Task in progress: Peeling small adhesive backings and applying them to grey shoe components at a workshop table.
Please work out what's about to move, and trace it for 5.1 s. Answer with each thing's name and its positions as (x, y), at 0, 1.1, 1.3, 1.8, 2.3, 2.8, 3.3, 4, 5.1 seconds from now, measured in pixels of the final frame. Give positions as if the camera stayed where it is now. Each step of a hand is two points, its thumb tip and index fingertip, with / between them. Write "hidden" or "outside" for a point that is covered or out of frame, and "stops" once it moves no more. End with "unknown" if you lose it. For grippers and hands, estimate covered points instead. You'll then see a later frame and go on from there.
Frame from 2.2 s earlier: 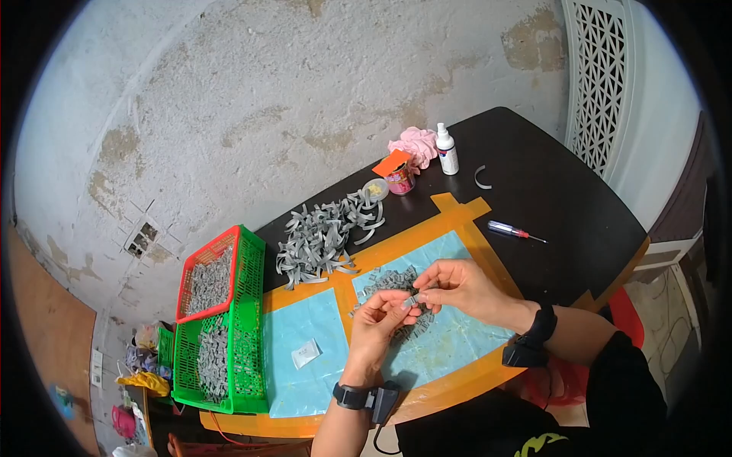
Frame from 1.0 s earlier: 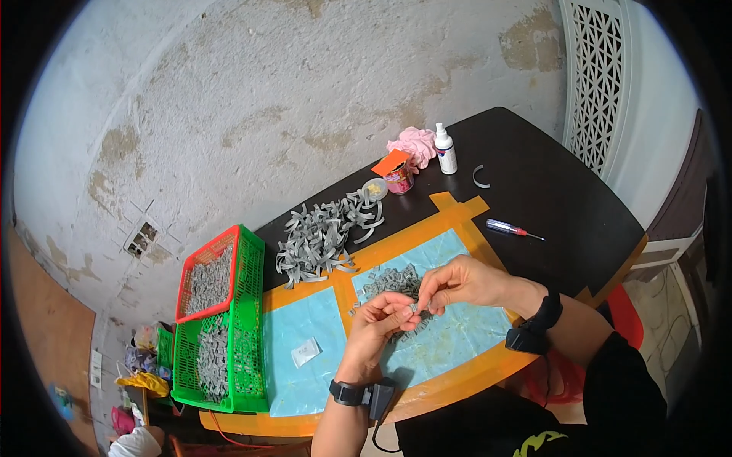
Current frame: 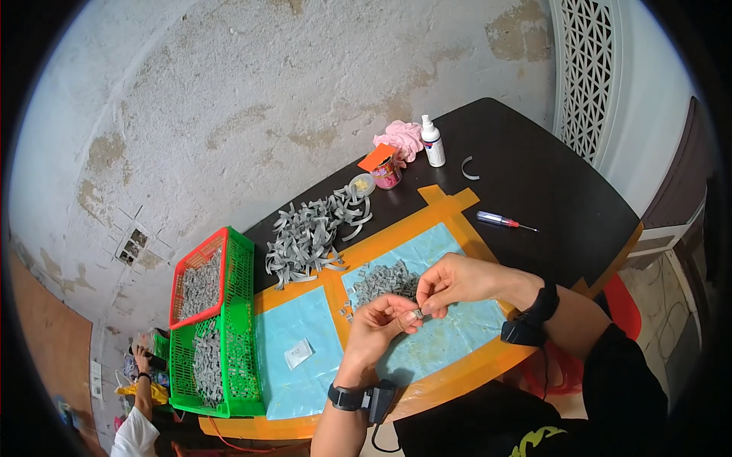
small grey shoe strip: (417, 313) (411, 299) (408, 295) (407, 291) (407, 287) (405, 294) (406, 292) (407, 299) (409, 305)
left hand: (415, 313)/(417, 306) (407, 301)/(409, 297) (406, 296)/(407, 295) (405, 293)/(404, 294) (396, 295)/(394, 293) (405, 301)/(396, 288) (403, 300)/(402, 293) (405, 305)/(403, 289) (416, 312)/(408, 304)
right hand: (427, 309)/(427, 309) (420, 297)/(420, 295) (417, 296)/(414, 293) (416, 291)/(418, 289) (420, 284)/(420, 280) (417, 291)/(412, 286) (414, 286)/(406, 273) (416, 297)/(414, 290) (418, 305)/(415, 301)

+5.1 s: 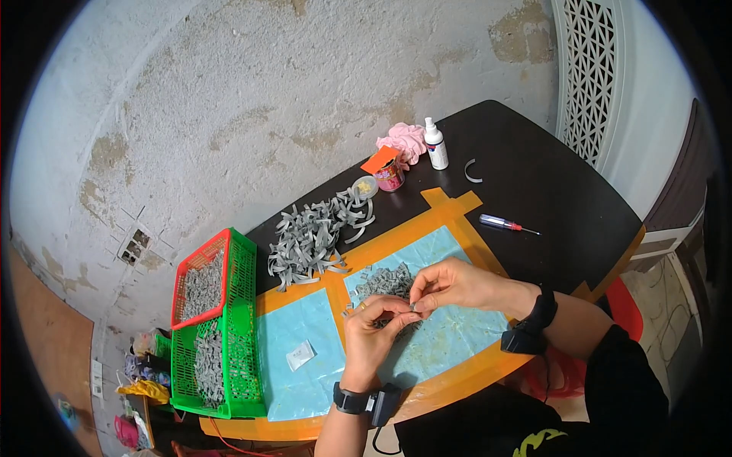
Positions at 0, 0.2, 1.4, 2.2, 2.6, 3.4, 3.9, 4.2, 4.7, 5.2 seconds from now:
left hand: (418, 315)/(410, 307) (417, 314)/(409, 306) (409, 304)/(407, 293) (415, 313)/(411, 300) (413, 315)/(410, 303) (412, 313)/(406, 302) (406, 309)/(401, 306) (400, 307)/(396, 305) (400, 304)/(401, 304) (206, 317)/(202, 309)
right hand: (421, 308)/(417, 305) (422, 309)/(418, 306) (421, 300)/(415, 284) (420, 303)/(418, 289) (419, 306)/(421, 291) (418, 303)/(423, 287) (414, 305)/(411, 304) (417, 302)/(413, 304) (412, 307)/(409, 306) (417, 292)/(414, 294)

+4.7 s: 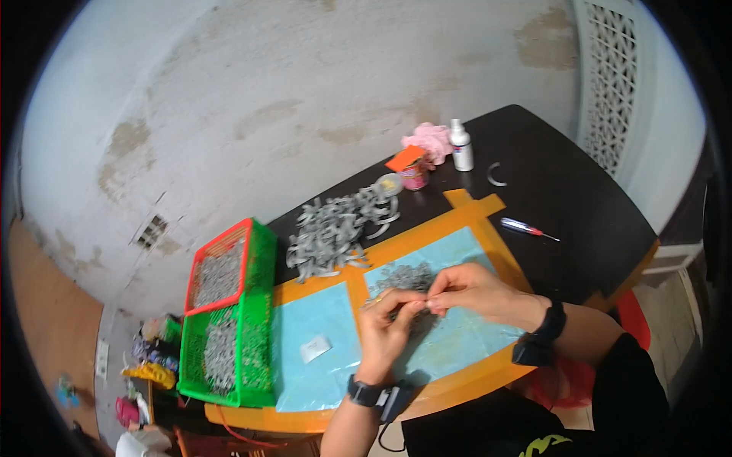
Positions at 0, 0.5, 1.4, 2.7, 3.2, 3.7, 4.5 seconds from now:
small grey shoe strip: hidden hidden (377, 269) (430, 297) (428, 293) (428, 298) (430, 301)
left hand: (422, 301)/(423, 301) (224, 303)/(220, 295) (363, 259)/(370, 256) (428, 304)/(427, 292) (425, 301)/(429, 292) (427, 303)/(426, 290) (428, 310)/(424, 293)
right hand: (434, 305)/(431, 304) (440, 290)/(436, 292) (433, 284)/(430, 281) (444, 279)/(444, 277) (439, 294)/(435, 289) (439, 295)/(436, 292) (444, 299)/(436, 298)

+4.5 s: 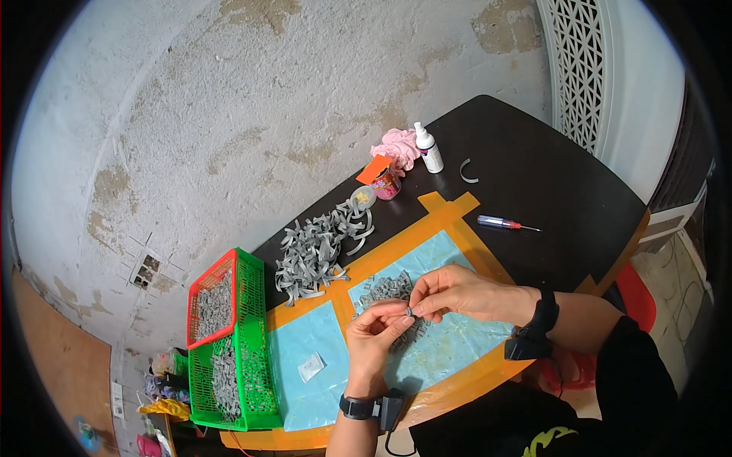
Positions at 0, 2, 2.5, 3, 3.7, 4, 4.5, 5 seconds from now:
left hand: (410, 320)/(403, 304) (410, 318)/(403, 314) (414, 319)/(404, 321) (414, 316)/(402, 319) (412, 308)/(404, 311) (411, 305)/(405, 307) (410, 306)/(402, 300) (405, 305)/(398, 302)
right hand: (421, 309)/(415, 308) (431, 314)/(424, 317) (426, 309)/(425, 310) (425, 305)/(423, 308) (424, 297)/(416, 287) (423, 299)/(414, 286) (423, 301)/(410, 285) (419, 299)/(407, 275)

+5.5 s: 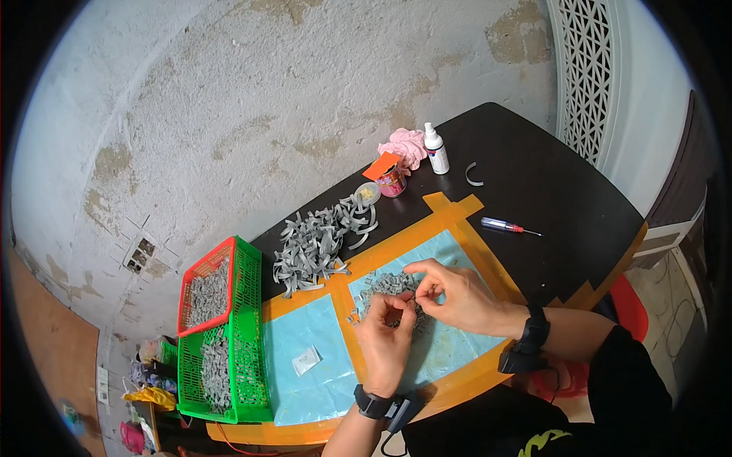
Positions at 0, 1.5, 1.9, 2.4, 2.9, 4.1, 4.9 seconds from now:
small grey shoe strip: (413, 300) (408, 297) (413, 305) (415, 315) (409, 310) (414, 309) (415, 309)
left hand: (412, 305)/(405, 307) (414, 310)/(410, 296) (411, 310)/(416, 301) (413, 319)/(419, 313) (414, 316)/(408, 304) (410, 314)/(408, 301) (418, 316)/(414, 305)
right hand: (424, 300)/(413, 272) (419, 301)/(415, 284) (421, 306)/(421, 302) (423, 314)/(420, 311) (424, 308)/(421, 306) (422, 305)/(421, 290) (423, 308)/(422, 294)

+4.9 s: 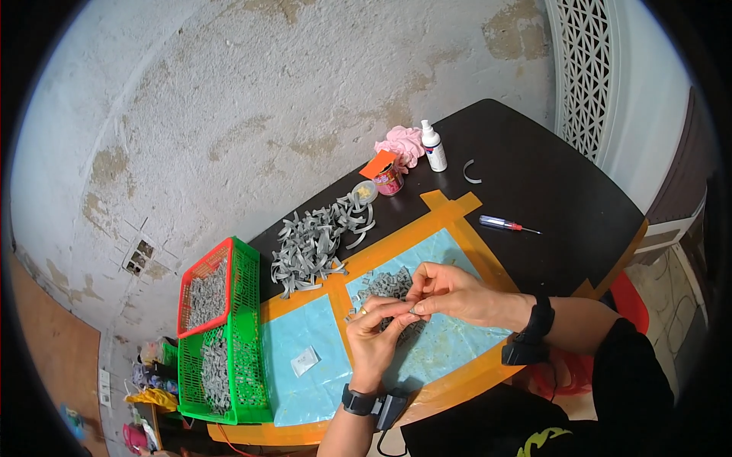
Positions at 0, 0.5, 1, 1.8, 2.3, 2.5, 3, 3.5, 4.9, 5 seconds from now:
small grey shoe strip: (413, 310) (412, 311) (414, 313) (414, 318) (413, 310) (413, 305) (408, 304) (412, 304) (424, 330) (422, 330)
left hand: (416, 316)/(412, 306) (418, 316)/(411, 308) (418, 319)/(411, 308) (415, 324)/(410, 318) (411, 315)/(409, 315) (408, 308)/(409, 310) (393, 301)/(404, 295) (408, 307)/(411, 304) (426, 331)/(424, 326) (424, 332)/(422, 325)
right hand: (421, 308)/(419, 294) (421, 309)/(421, 295) (421, 309)/(422, 294) (420, 319)/(421, 298) (419, 319)/(414, 301) (418, 313)/(416, 301) (420, 306)/(418, 294) (419, 309)/(417, 296) (426, 329)/(440, 327) (427, 331)/(441, 327)

